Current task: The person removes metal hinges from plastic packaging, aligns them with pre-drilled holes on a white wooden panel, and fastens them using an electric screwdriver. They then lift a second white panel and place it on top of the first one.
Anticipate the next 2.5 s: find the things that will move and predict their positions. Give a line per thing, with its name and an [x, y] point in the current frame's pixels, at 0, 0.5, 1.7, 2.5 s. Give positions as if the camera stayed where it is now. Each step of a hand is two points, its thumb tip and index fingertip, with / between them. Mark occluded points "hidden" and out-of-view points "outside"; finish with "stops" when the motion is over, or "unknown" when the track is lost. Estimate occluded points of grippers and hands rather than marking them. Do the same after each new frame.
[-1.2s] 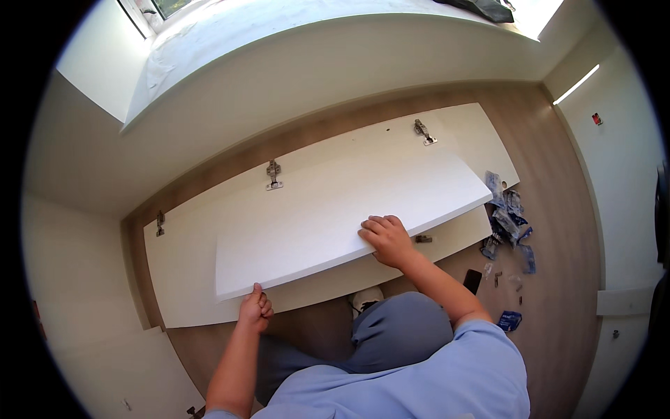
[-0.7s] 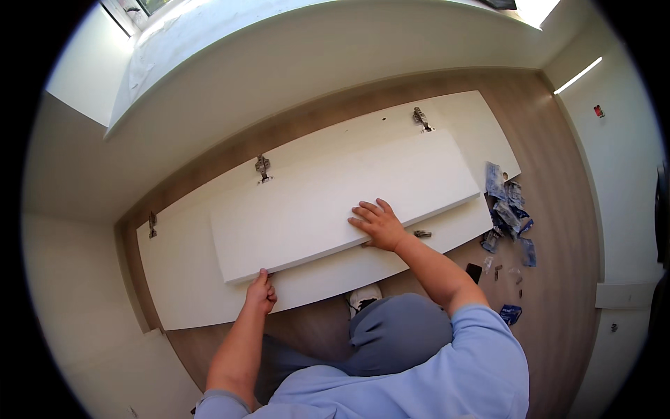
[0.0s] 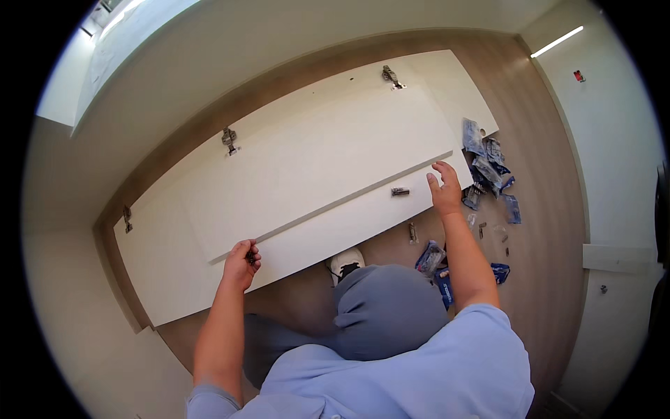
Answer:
blue cordless electric screwdriver: hidden [416, 296] [366, 219] [324, 151]
handful of black screws: [250, 256] [236, 293] [292, 234] [281, 153]
left hand: [246, 242]/[253, 244] [232, 276]/[238, 276] [281, 215]/[292, 218] [268, 140]/[281, 140]
right hand: [428, 178]/[432, 168] [437, 307]/[443, 299] [370, 247]/[356, 225] [319, 170]/[316, 152]

